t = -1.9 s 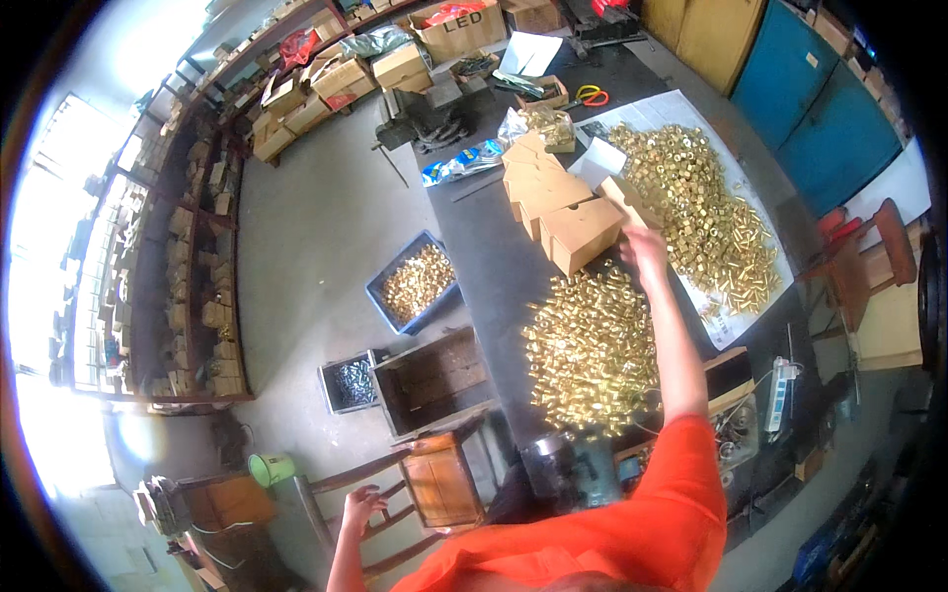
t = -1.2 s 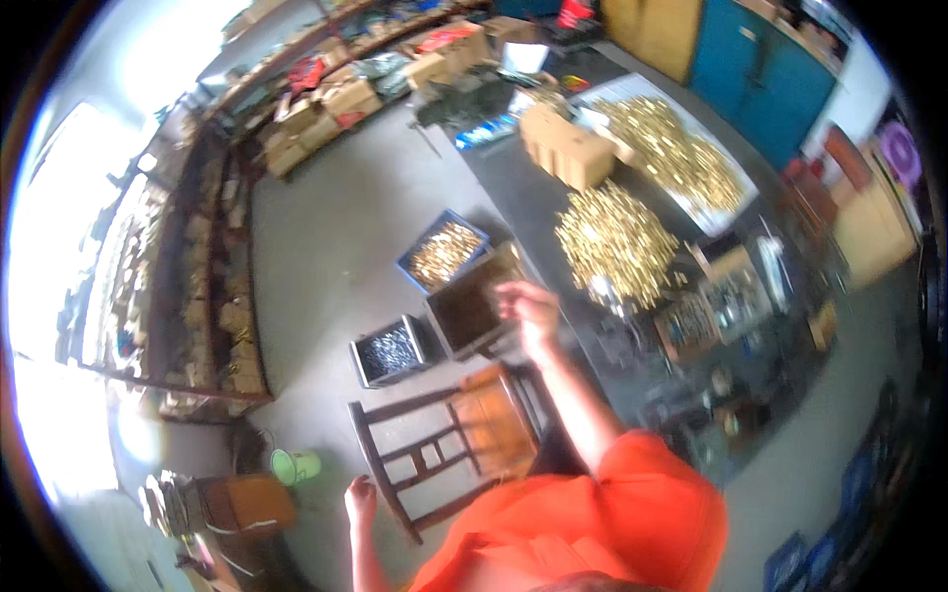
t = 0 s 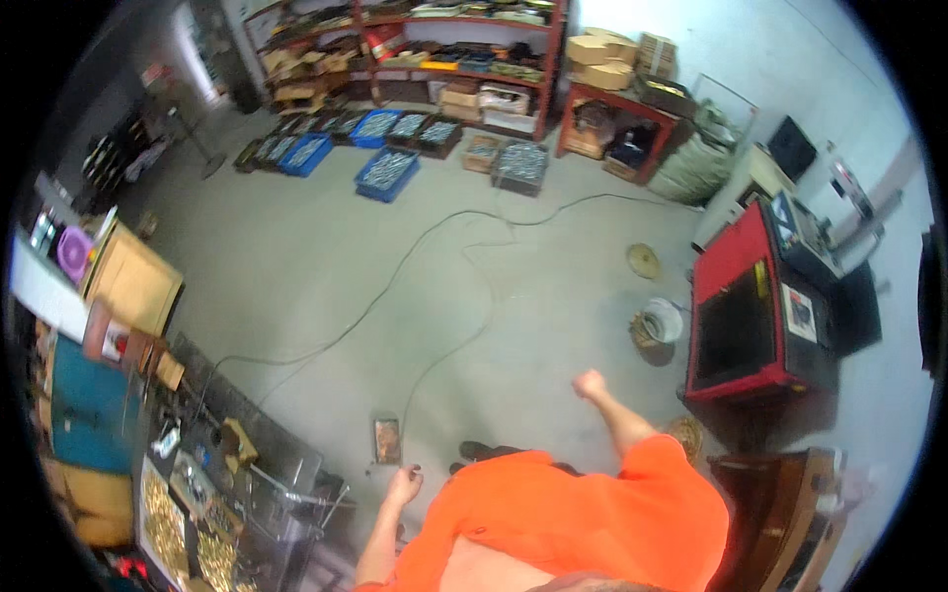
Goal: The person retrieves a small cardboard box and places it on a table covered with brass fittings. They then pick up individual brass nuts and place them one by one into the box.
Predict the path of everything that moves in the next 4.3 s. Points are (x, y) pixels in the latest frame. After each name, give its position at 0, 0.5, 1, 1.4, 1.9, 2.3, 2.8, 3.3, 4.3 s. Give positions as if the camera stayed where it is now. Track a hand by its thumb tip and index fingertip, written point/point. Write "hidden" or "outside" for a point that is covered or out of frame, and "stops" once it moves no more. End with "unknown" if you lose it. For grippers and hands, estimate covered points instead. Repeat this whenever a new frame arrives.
left hand: (420, 476)/(419, 467) (458, 427)/(458, 421) (495, 308)/(496, 308) (534, 214)/(536, 218) (546, 170)/(545, 173) (549, 144)/(549, 147) (563, 61)/(563, 62) (556, 50)/(552, 57) (571, 53)/(576, 58)
right hand: (575, 389)/(579, 395) (612, 425)/(613, 430) (638, 332)/(637, 333) (649, 306)/(646, 306) (688, 85)/(679, 90) (679, 30)/(678, 27) (659, 11)/(656, 15) (638, 50)/(635, 51) (644, 64)/(647, 66)

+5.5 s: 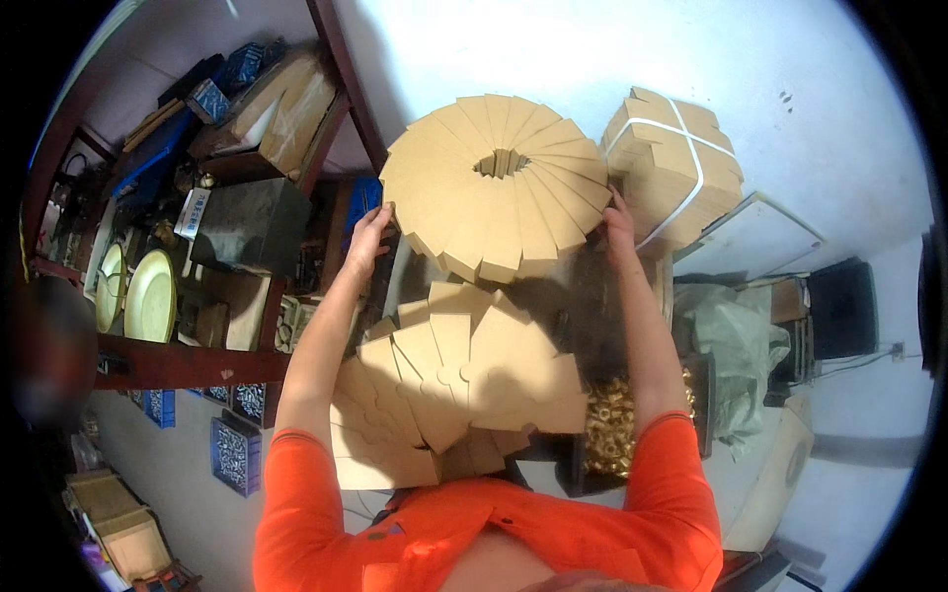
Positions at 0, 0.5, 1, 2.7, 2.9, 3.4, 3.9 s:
fan-shaped stack of nested cardboard boxes: (493, 210) (496, 212) (490, 223) (472, 189) (452, 182) (386, 522) outside
left hand: (390, 204)/(387, 208) (375, 187)/(383, 203) (368, 201)/(386, 206) (307, 164)/(330, 164) (265, 177)/(293, 174) (230, 456)/(265, 426) outside
right hand: (602, 213)/(605, 189) (607, 219)/(603, 198) (597, 236)/(590, 214) (608, 178)/(613, 137) (629, 161)/(634, 106) (642, 520)/(695, 355) outside/(306, 543)

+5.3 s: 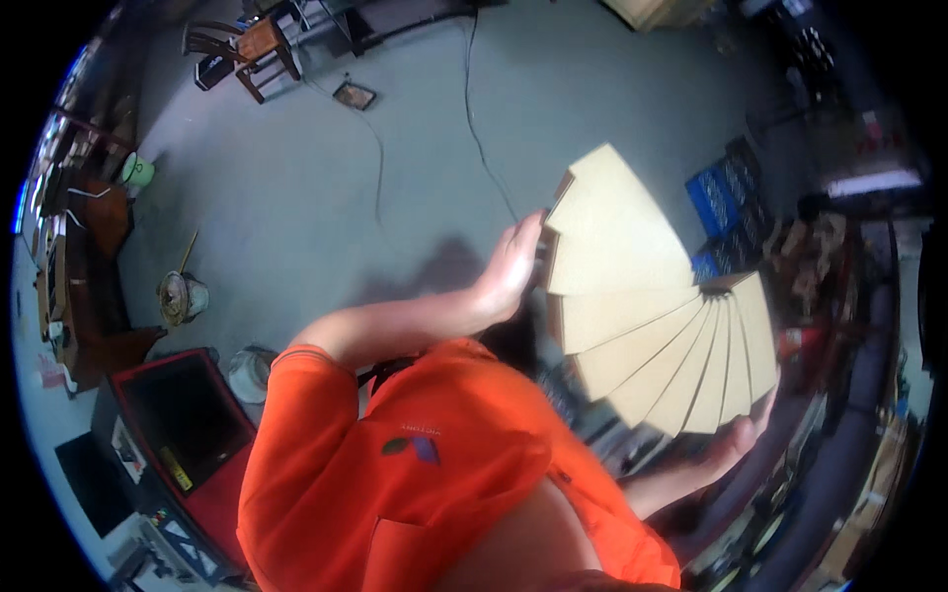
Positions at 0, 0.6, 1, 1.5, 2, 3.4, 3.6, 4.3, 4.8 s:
fan-shaped stack of nested cardboard boxes: (652, 318) (730, 142) (724, 103) (707, 26) outside outside outside outside outside
left hand: (541, 208)/(565, 225) (646, 78)/(650, 95) (654, 46)/(657, 63) outside/(654, 5) outside outside outside outside outside
right hand: (750, 416)/(772, 361) (811, 201)/(803, 185) (796, 153)/(791, 152) (768, 57)/(769, 65) outside outside outside outside outside

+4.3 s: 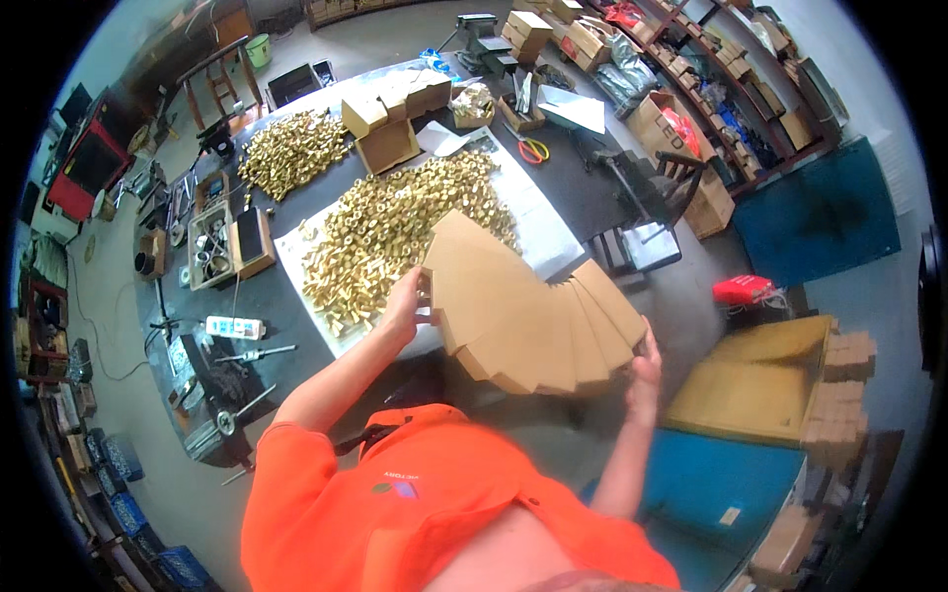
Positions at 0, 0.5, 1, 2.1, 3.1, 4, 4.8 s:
fan-shaped stack of nested cardboard boxes: (521, 318) (545, 203) (542, 146) stops
dark red wooden chair: (661, 219) (661, 219) (661, 219) (661, 219) (639, 215) (678, 261) (693, 284)
left hand: (420, 266)/(436, 274) (464, 161)/(474, 174) (482, 166)/(476, 176) (537, 206)/(536, 211) (611, 320)/(599, 323) (601, 360)/(594, 360) (607, 304)/(599, 308)
right hand: (638, 350)/(641, 317) (640, 194)/(635, 185) (601, 192)/(601, 171) (649, 399)/(648, 401) (672, 168)/(667, 158) (718, 236)/(712, 232) (728, 264)/(737, 253)

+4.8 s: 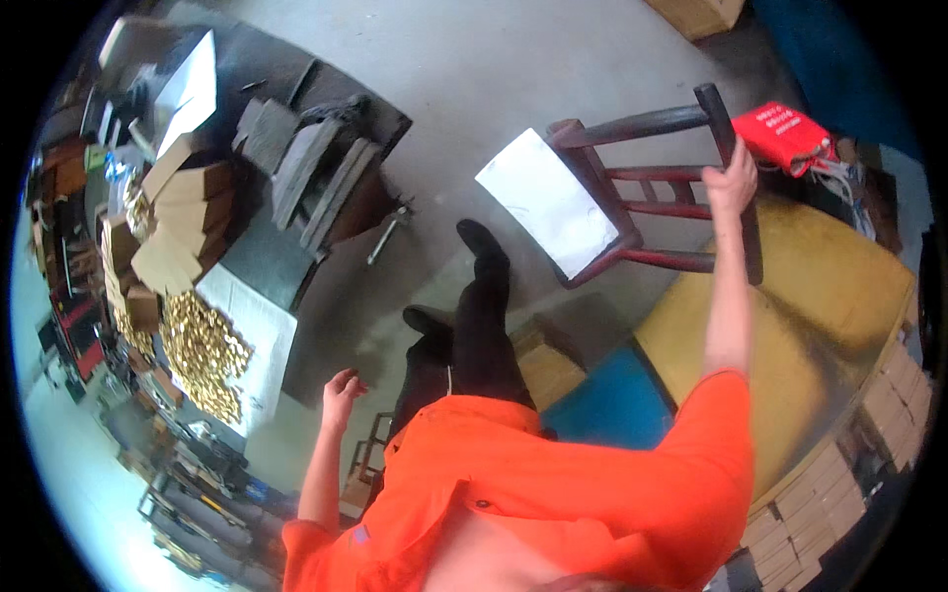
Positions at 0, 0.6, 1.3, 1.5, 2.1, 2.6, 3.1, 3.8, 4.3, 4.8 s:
dark red wooden chair: (630, 195) (603, 209) (603, 209) (603, 209) (603, 209) (603, 209) (608, 197) (480, 284) (431, 324) (390, 393)
white sheet of paper: (547, 203) (526, 207) (547, 363) (543, 371) (556, 359) stops
left hand: (355, 379)/(358, 372) (349, 384)/(350, 377) (327, 396)/(328, 391) (353, 389)/(355, 383) (362, 385)/(363, 376) (322, 420)/(323, 411) (381, 419)/(381, 406) (360, 458)/(362, 450) (308, 442)/(309, 433) (251, 417)/(254, 407)
right hand: (709, 168)/(735, 141) (569, 228)/(579, 220) (546, 404)/(545, 399) (544, 403)/(541, 400) (529, 368)/(530, 367) (671, 275)/(679, 262) (709, 274)/(716, 258) (571, 361)/(583, 340) (492, 391)/(511, 374) (433, 462)/(445, 454)

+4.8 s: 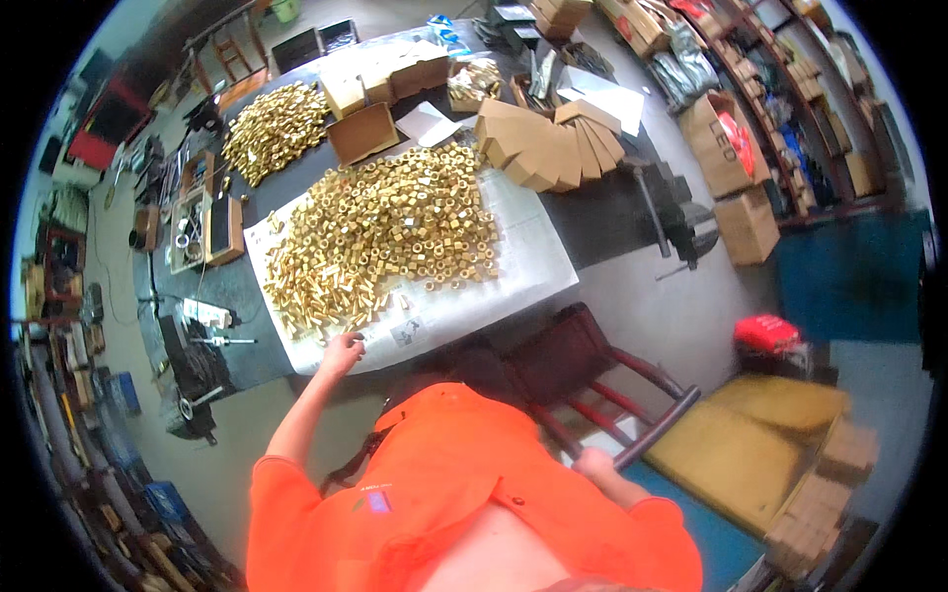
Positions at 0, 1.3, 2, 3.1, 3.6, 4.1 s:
small open cardboard box: hidden (494, 116) (494, 116) (494, 116) (487, 111) (531, 59)
left hand: (359, 346)/(361, 340) (473, 371)/(471, 372) (483, 358)/(476, 358) (501, 214)/(492, 202) (505, 132)/(484, 115) (509, 138)/(492, 121)
right hand: (580, 464)/(585, 461) (566, 321)/(564, 324) (558, 311)/(554, 303) (544, 135)/(535, 128) (507, 100)/(504, 104) (560, 71)/(552, 69)

